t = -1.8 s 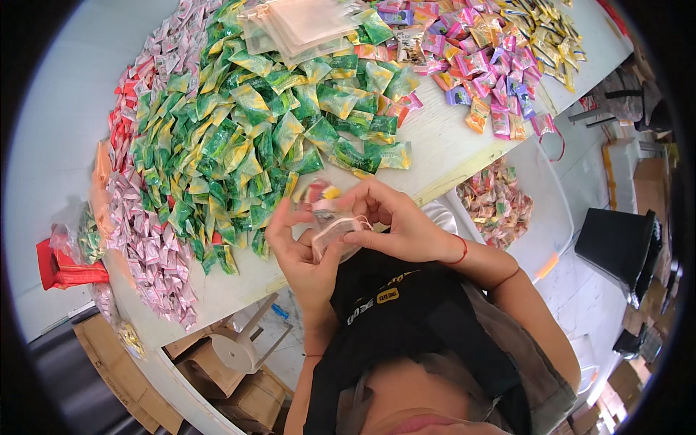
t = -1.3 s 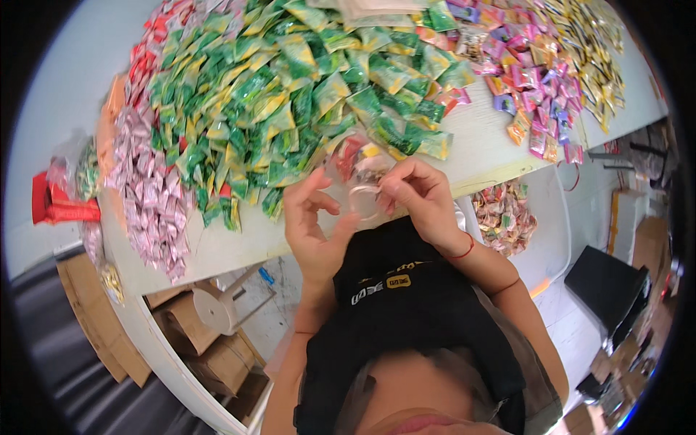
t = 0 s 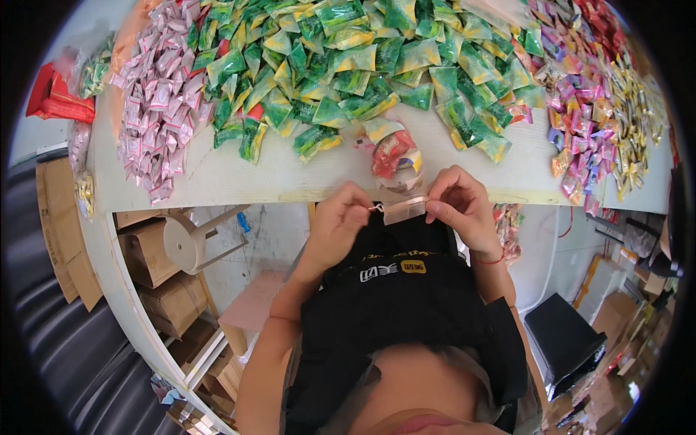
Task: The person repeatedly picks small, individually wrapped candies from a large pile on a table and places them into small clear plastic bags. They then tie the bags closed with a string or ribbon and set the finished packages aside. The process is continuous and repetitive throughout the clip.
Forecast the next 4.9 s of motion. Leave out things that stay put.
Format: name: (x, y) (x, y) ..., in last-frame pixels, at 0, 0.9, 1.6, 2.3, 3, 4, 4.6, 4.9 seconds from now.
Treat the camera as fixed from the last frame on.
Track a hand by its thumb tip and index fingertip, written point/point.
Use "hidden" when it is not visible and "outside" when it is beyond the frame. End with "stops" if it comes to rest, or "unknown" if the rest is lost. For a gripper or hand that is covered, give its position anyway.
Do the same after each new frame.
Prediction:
sheer drawstring candy bag: (498, 10) outside (440, 144) (243, 195) (229, 154) (241, 160) (226, 156) (212, 134)
left hand: (364, 201)/(365, 212) outside (385, 171)/(402, 166) (239, 210)/(229, 207) (227, 174)/(217, 182) (238, 171)/(229, 178) (227, 177)/(218, 180) (218, 172)/(208, 173)
right hand: (430, 205)/(437, 195) (542, 300)/(548, 282) (469, 151)/(460, 153) (242, 215)/(224, 206) outside outside outside outside

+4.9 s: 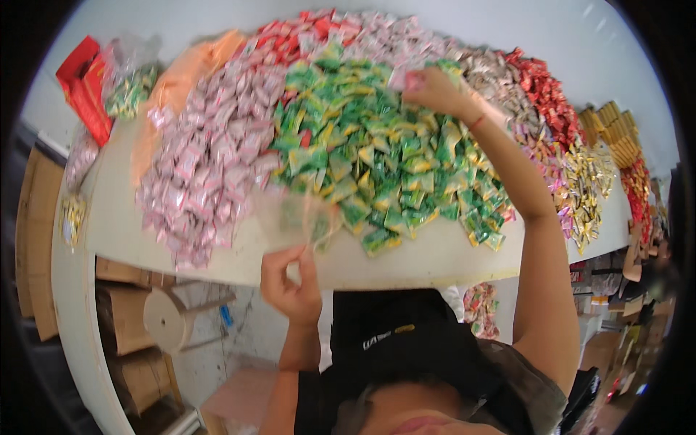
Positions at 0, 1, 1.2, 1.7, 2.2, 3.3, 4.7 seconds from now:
sheer drawstring candy bag: (299, 217) (408, 246) (407, 258) (404, 252) (406, 256) (414, 263) (469, 207)
handful of pink, red and green candies: (407, 80) (447, 263) (450, 261) (430, 277) (427, 274) (419, 266) (468, 205)
left hand: (307, 253)/(300, 251) (429, 283)/(432, 282) (442, 287)/(434, 283) (414, 274)/(405, 276) (430, 280)/(412, 285) (442, 284)/(421, 286) (473, 223)/(471, 224)
right hand: (405, 99)/(414, 96) (450, 258)/(429, 248) (449, 262)/(435, 243) (431, 295)/(434, 250) (430, 289)/(425, 251) (441, 286)/(436, 265) (469, 233)/(472, 219)

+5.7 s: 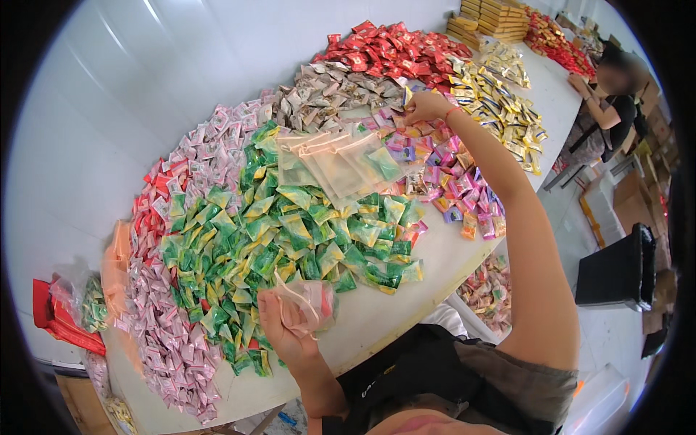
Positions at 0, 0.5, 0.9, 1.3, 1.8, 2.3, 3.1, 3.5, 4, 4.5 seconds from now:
sheer drawstring candy bag: (308, 303) (305, 305) (309, 305) (307, 303) (305, 304) (308, 339) (336, 316) (335, 321) (326, 318) (345, 307)
handful of pink, red and green candies: (320, 302) (316, 302) (320, 302) (319, 300) (316, 301) (315, 339) (322, 328) (325, 322) (314, 322) (323, 311)
handful of red, yellow and brown candies: hidden (399, 64) (400, 66) (430, 73) (406, 68) (455, 91) (358, 331) (374, 321) (334, 306) (350, 305)
left hand: (268, 293)/(273, 306) (267, 297)/(273, 312) (259, 301)/(277, 294) (263, 294)/(282, 287) (266, 294)/(280, 299) (272, 338)/(279, 341) (336, 317)/(334, 317) (351, 317)/(349, 316) (353, 316)/(351, 320) (376, 320)/(374, 320)
right hand: (409, 121)/(419, 115) (391, 67)/(403, 63) (390, 71)/(400, 76) (426, 74)/(427, 75) (410, 77)/(412, 74) (467, 101)/(466, 94) (368, 328)/(347, 317) (376, 332)/(350, 317) (364, 314)/(370, 312) (369, 308)/(370, 299)

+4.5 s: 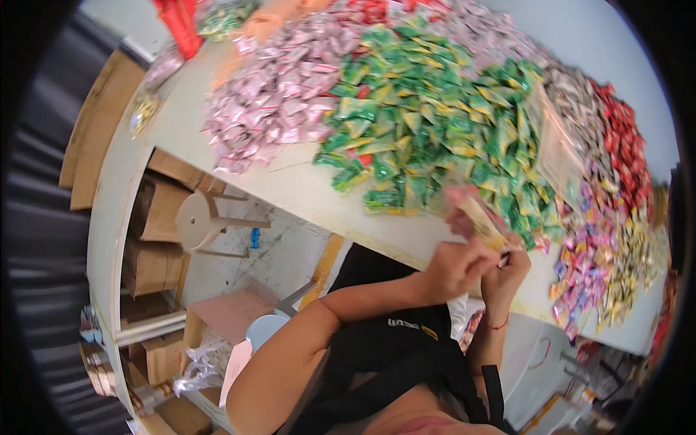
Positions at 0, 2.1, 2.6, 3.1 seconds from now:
sheer drawstring candy bag: (476, 221) (468, 230) (488, 250) (491, 270)
handful of pink, red and green candies: (460, 203) (449, 214) (477, 227) hidden
handful of red, yellow and brown candies: (482, 224) (465, 225) (486, 246) hidden
left hand: (487, 255)/(488, 253) (479, 253)/(480, 251) (480, 271)/(474, 273) (474, 243)/(471, 250)
right hand: (484, 243)/(491, 238) (480, 268)/(490, 252) (480, 278)/(495, 249) (498, 283)/(501, 243)

